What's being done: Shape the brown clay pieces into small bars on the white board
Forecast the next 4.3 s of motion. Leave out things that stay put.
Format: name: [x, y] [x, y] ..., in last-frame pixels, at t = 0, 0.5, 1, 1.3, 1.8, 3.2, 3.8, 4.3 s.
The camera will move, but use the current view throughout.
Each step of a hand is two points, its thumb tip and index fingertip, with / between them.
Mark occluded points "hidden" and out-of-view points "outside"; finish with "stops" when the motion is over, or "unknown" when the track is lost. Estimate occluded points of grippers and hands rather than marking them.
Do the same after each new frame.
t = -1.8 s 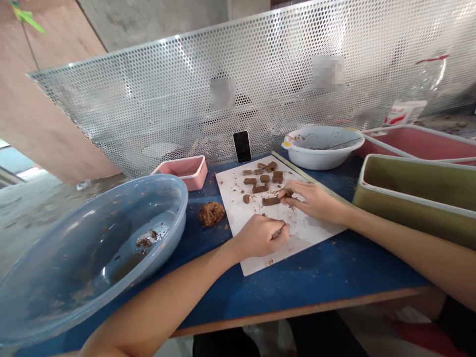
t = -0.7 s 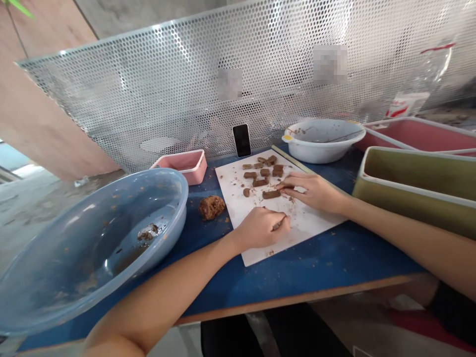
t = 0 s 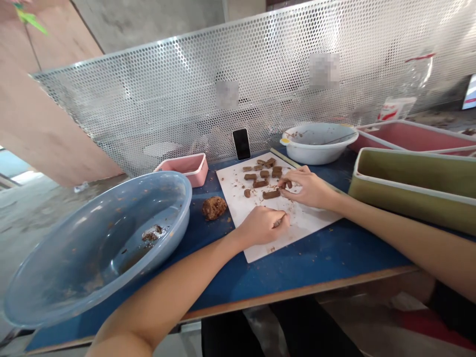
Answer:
left hand: [286, 218]/[274, 230] [286, 218]/[276, 231] [274, 189]/[275, 192] [274, 188]/[277, 194] [276, 190]/[279, 195] [277, 191]/[277, 195] [277, 191]/[275, 194] [269, 183]/[271, 192]
right hand: [281, 189]/[280, 189] [278, 190]/[277, 190] [276, 191]/[273, 189] [275, 192]/[270, 187] [275, 192]/[274, 188] stops

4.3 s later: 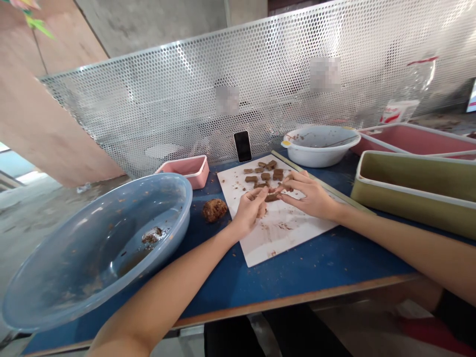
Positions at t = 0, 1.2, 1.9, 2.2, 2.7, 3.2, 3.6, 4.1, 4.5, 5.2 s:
left hand: [270, 186]/[272, 194] [248, 186]/[252, 192] [250, 189]/[254, 192] stops
right hand: [279, 194]/[277, 192] [268, 199]/[266, 200] stops

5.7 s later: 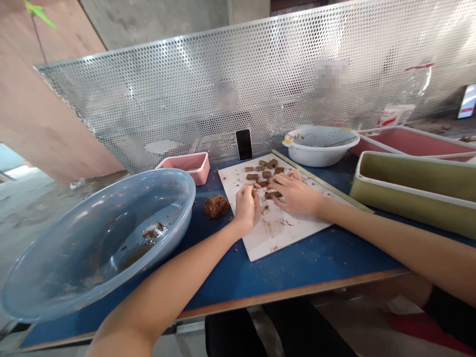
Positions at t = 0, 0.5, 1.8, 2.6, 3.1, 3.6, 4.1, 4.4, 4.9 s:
right hand: [273, 194]/[271, 193] [290, 181]/[281, 182] [270, 197]/[270, 190] [269, 195]/[269, 195] [271, 196]/[272, 194] [271, 196]/[271, 192] [270, 196]/[270, 191] [270, 195]/[270, 189] [270, 196]/[269, 186]

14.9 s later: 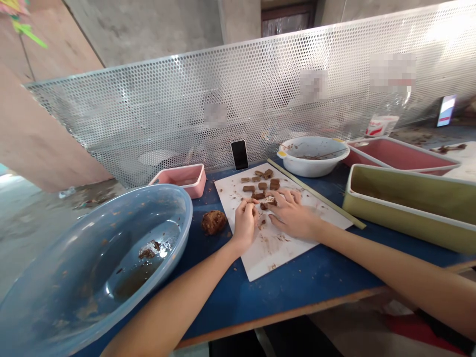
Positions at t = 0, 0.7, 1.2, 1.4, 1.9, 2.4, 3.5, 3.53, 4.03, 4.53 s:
right hand: [271, 214]/[267, 209] [272, 213]/[269, 209] [271, 213]/[268, 208] [271, 212]/[268, 209] [272, 212]/[268, 209] [270, 213]/[270, 211] [274, 212]/[272, 209] [274, 212]/[272, 209] [273, 214]/[272, 210] [285, 201]/[276, 196]

